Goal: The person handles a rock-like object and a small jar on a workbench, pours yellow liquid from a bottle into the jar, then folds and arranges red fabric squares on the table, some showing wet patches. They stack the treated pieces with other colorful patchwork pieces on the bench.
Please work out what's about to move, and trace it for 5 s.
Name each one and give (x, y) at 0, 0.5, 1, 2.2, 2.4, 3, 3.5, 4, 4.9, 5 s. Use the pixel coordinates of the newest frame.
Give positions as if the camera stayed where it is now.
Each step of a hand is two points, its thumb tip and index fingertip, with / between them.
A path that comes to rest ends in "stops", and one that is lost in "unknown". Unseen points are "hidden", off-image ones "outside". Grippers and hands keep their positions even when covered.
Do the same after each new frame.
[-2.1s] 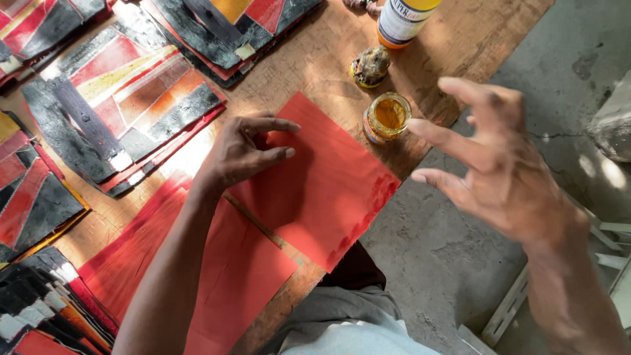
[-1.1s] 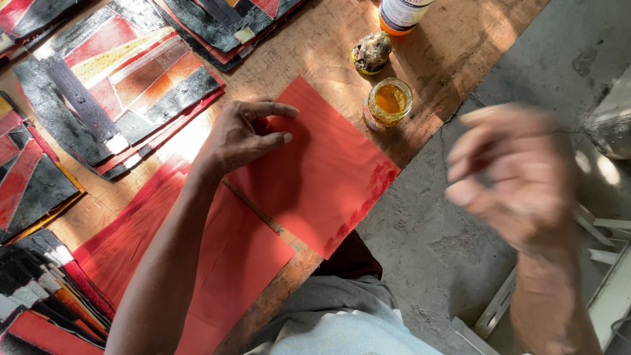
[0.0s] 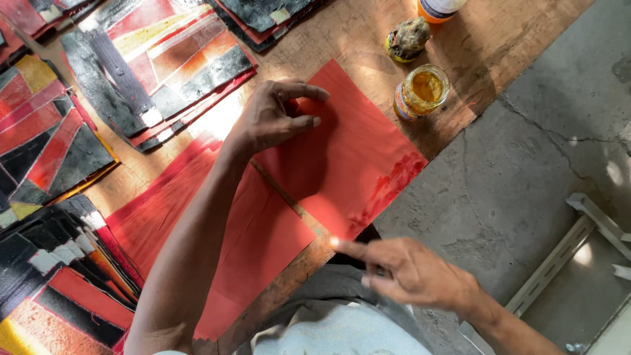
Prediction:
red fabric square with wet edges: (340, 153) (341, 153) (340, 154) (325, 117) (348, 69) (351, 150) (346, 162) (346, 161) (351, 167) (348, 167)
small glass jar of yellow liquid: (421, 93) (421, 93) (421, 93) (424, 92) (446, 80) (460, 80) (438, 90) stops
left hand: (315, 121)/(323, 98) (317, 120)/(326, 96) (315, 120)/(324, 97) (304, 136)/(306, 65) (365, 81)/outside (341, 192)/(304, 151) (336, 209)/(304, 160) (334, 201)/(316, 156) (334, 220)/(316, 177) (328, 215)/(311, 173)
right hand: (368, 271)/(343, 225) (392, 244)/(372, 198) (376, 259)/(341, 224) (406, 118)/(478, 32) (421, 95)/(492, 27) (439, 96)/(506, 29) (434, 136)/(471, 36) (439, 136)/(438, 97) (532, 156)/(601, 105) (521, 197)/(566, 127)

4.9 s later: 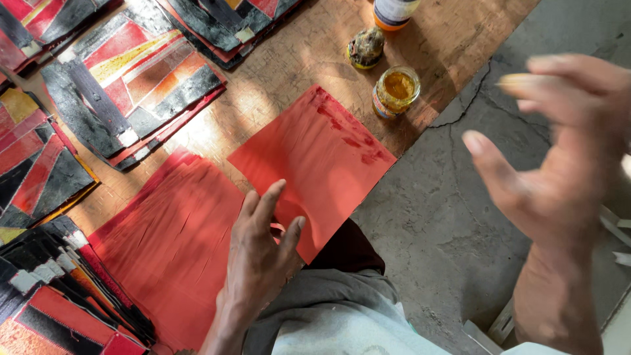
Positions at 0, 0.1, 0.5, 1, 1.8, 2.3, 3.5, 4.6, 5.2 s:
left hand: (300, 222)/(280, 182) (295, 217)/(276, 179) (287, 219)/(271, 181) (281, 209)/(266, 173) (264, 161)/(253, 125) (262, 158)/(253, 126) (255, 151)/(249, 122) (264, 144)/(257, 119) (261, 144)/(259, 122)
right hand: (465, 145)/(507, 93) (460, 185)/(489, 116) (399, 225)/(382, 188) (374, 265)/(346, 230) (377, 223)/(379, 167) (370, 231)/(360, 187) (354, 264)/(302, 245) (361, 257)/(324, 223) (418, 185)/(381, 155)

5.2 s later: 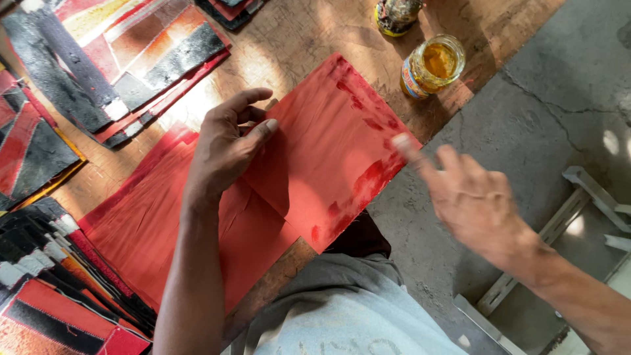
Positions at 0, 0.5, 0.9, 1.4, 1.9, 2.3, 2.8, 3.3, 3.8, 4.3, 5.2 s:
red fabric square with wet edges: (330, 152) (326, 154) (330, 153) (328, 154) (327, 156) (337, 176) (306, 57) (322, 93) (324, 138) (321, 148) (320, 147)
left hand: (272, 125)/(270, 98) (272, 124)/(272, 95) (298, 132)/(305, 112) (293, 122)/(302, 111) (286, 131)/(308, 116) (305, 171)/(347, 143) (313, 119)/(263, 61) (347, 125)/(269, 56) (324, 178)/(273, 137) (325, 194)/(274, 145) (319, 202)/(280, 143)
right hand: (445, 177)/(408, 142) (395, 208)/(400, 134) (370, 246)/(354, 195) (397, 239)/(357, 194) (363, 276)/(329, 243) (460, 159)/(472, 96) (449, 112)/(430, 68) (467, 113)/(459, 49) (465, 130)/(466, 84) (425, 221)/(420, 153) (385, 251)/(371, 193)

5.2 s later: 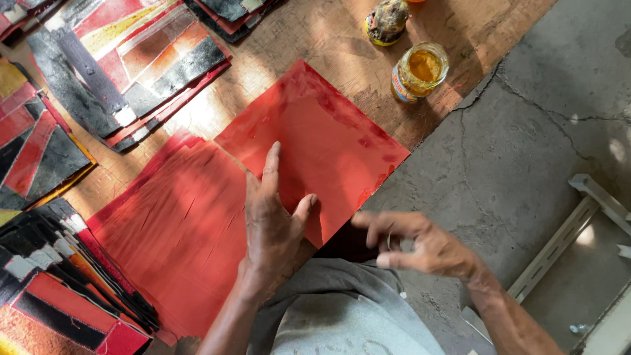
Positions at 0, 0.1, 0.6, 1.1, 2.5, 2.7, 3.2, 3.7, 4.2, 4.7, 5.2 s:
left hand: (314, 201)/(275, 143) (314, 201)/(274, 144) (285, 163)/(252, 117) (262, 103)/(241, 72) (257, 105)/(234, 75) (258, 107)/(236, 75) (251, 97)/(246, 80) (253, 98)/(246, 80) (254, 101)/(247, 81) (259, 110)/(249, 84) (269, 126)/(275, 111)
right hand: (378, 249)/(364, 193) (379, 247)/(370, 186) (351, 288)/(319, 261) (384, 227)/(372, 175) (383, 244)/(346, 201) (374, 246)/(343, 197) (403, 196)/(367, 162) (403, 215)/(360, 188) (409, 209)/(385, 175) (442, 198)/(414, 145) (384, 250)/(338, 212)

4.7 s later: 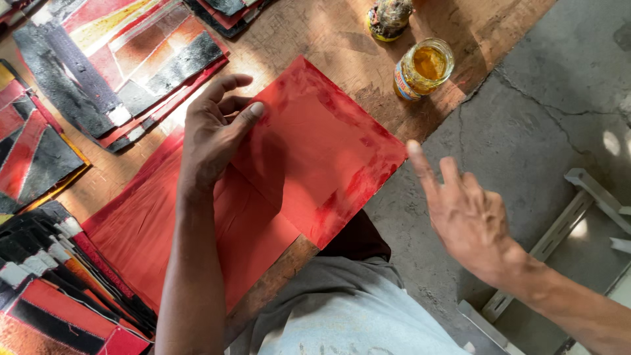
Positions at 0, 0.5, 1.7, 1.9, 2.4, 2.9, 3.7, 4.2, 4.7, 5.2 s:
red fabric square with wet edges: (315, 150) (313, 150) (285, 126) (270, 46) (329, 22) (336, 132) (331, 144) stops
small glass jar of yellow liquid: (423, 69) (423, 69) (423, 69) (423, 69) (462, 59) (452, 63) (431, 71) stops
left hand: (259, 109)/(249, 81) (270, 126)/(276, 110) (227, 137)/(227, 66) (289, 78)/outside (349, 83)/(254, 11) (324, 193)/(270, 146) (323, 213)/(273, 157) (326, 214)/(294, 165) stops
right hand: (445, 198)/(417, 144) (386, 250)/(340, 212) (455, 156)/(523, 70) (407, 114)/(502, 2) (452, 73)/(511, 13) (439, 85)/(500, 23) (443, 135)/(437, 67) (431, 102)/(419, 63) (453, 129)/(453, 73) (464, 194)/(481, 123)

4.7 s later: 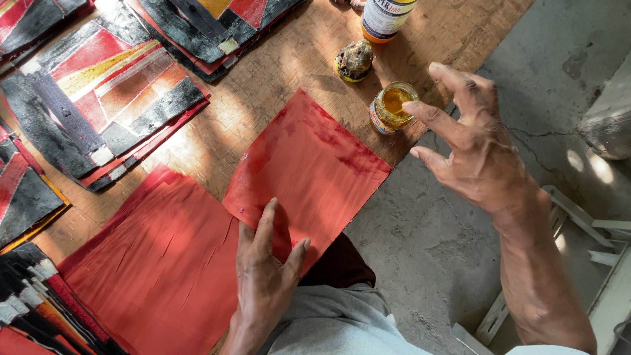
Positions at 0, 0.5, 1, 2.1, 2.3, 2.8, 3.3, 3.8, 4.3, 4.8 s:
left hand: (305, 246)/(271, 200) (307, 245)/(273, 201) (306, 245)/(272, 200) (244, 188)/(203, 153) (246, 150)/(223, 125) (264, 155)/(255, 129) (265, 155)/(257, 128) (259, 154)/(254, 125) (229, 130)/(247, 126) (233, 130)/(248, 129)
right hand: (416, 159)/(409, 111) (426, 218)/(434, 155) (391, 247)/(371, 212) (341, 297)/(301, 263) (341, 306)/(304, 272) (385, 224)/(377, 172) (377, 229)/(367, 171) (366, 257)/(337, 214) (356, 273)/(311, 240) (382, 260)/(337, 224)

